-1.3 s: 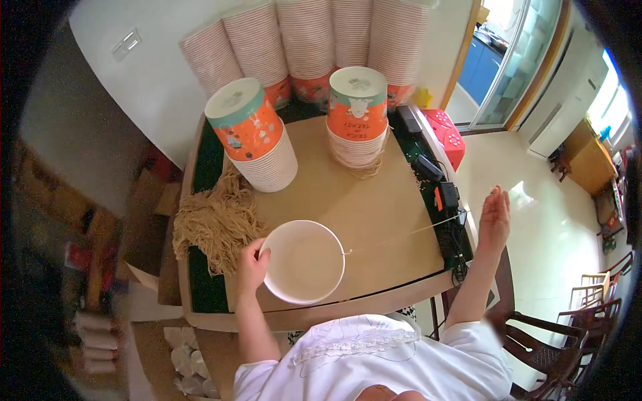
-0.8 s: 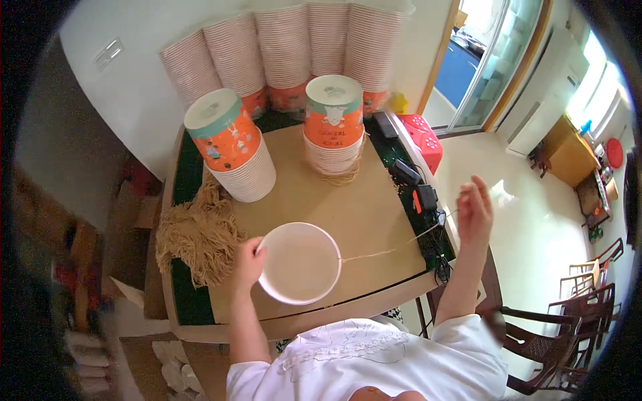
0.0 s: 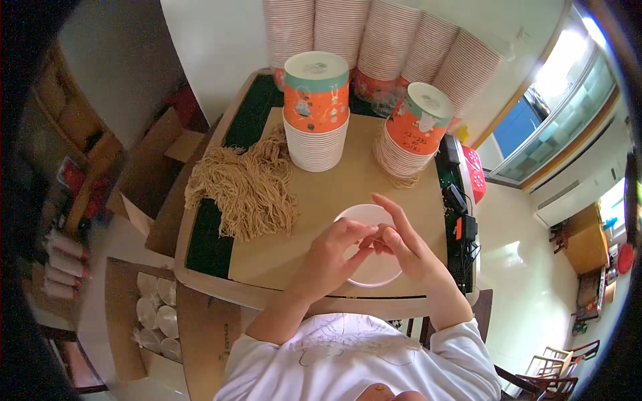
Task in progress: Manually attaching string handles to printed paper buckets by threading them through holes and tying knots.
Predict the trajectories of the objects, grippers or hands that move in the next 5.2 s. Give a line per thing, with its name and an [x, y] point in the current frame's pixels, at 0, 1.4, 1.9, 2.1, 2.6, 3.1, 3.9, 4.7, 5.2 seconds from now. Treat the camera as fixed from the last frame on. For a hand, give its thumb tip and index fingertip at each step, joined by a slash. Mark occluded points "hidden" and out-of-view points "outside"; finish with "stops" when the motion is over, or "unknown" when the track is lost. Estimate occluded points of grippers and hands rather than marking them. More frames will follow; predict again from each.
orange printed paper bucket with white interior: [371, 247] [371, 247] [371, 247] [371, 247] [371, 247] [371, 247] [371, 247] [385, 252] [371, 266]
tan twine string: [375, 237] [357, 237] [335, 228] [335, 230] [334, 230] [334, 231] [335, 231] [349, 232] [362, 230]
left hand: [371, 251]/[376, 230] [351, 236]/[348, 237] [322, 230]/[329, 220] [323, 234]/[330, 223] [325, 235]/[330, 223] [325, 235]/[331, 225] [328, 233]/[329, 233] [331, 220]/[334, 225] [358, 205]/[358, 206]
right hand: [385, 231]/[377, 200] [357, 243]/[359, 240] [343, 233]/[344, 234] [340, 235]/[341, 235] [337, 233]/[337, 232] [338, 233]/[337, 230] [341, 237]/[342, 235] [353, 218]/[353, 217] [359, 216]/[362, 218]

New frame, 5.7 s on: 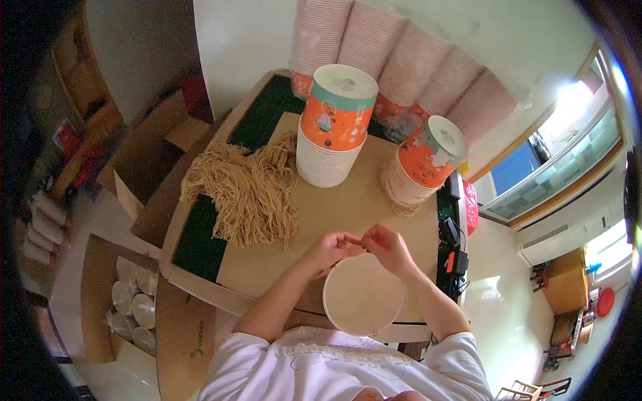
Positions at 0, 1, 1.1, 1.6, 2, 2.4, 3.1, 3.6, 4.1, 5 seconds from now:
tan twine string: [362, 251] [353, 299] [352, 299] [352, 298] [361, 255] [363, 253] [365, 251] [363, 253] [358, 261] [359, 253]
left hand: [358, 242]/[357, 239] [363, 254]/[359, 256] [363, 254]/[358, 256] [362, 254]/[356, 255] [352, 246]/[348, 238] [350, 253]/[347, 251] [358, 256]/[359, 255] [361, 257]/[361, 254] [355, 250]/[358, 254] [354, 254]/[356, 254]
right hand: [365, 241]/[368, 243] [363, 230]/[376, 247] [364, 232]/[376, 248] [376, 241]/[378, 245] [368, 251]/[370, 249] [370, 249]/[369, 247] [373, 247]/[370, 244] [370, 248]/[370, 247] [369, 256]/[369, 252] [368, 255]/[365, 248]

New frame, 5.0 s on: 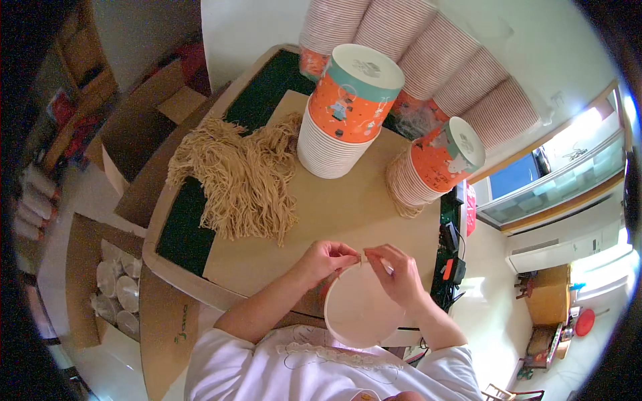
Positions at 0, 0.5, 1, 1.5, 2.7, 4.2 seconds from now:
tan twine string: [361, 259] [354, 258] [354, 298] [352, 300] [353, 298] [357, 295]
left hand: [356, 259]/[357, 258] [351, 252]/[354, 248] [351, 257]/[352, 252] [348, 255]/[349, 255] [349, 261]/[350, 247] [344, 256]/[346, 250]
right hand: [372, 262]/[369, 254] [359, 256]/[360, 255] [358, 255]/[361, 255] [363, 249]/[362, 251] [355, 259]/[357, 261] [351, 259]/[353, 260]

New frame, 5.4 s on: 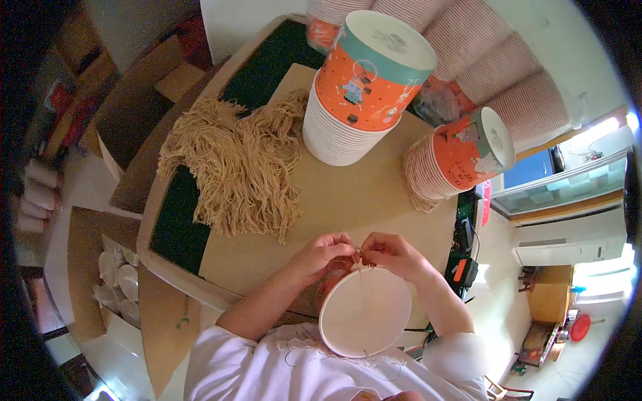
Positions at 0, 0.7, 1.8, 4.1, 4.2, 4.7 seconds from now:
orange printed paper bucket with white interior: [364, 310] [358, 315] [355, 312] [347, 307] stops
tan twine string: [362, 286] [347, 272] [343, 303] [351, 256] stops
left hand: [352, 248]/[353, 250] [345, 257]/[343, 253] [353, 257]/[351, 257] [361, 242]/[367, 242] [361, 243]/[367, 241] [357, 244]/[363, 238]
right hand: [363, 254]/[363, 257] [370, 266]/[371, 273] [368, 273]/[365, 266] [370, 249]/[365, 258] [366, 249]/[361, 259] [364, 259]/[367, 267]

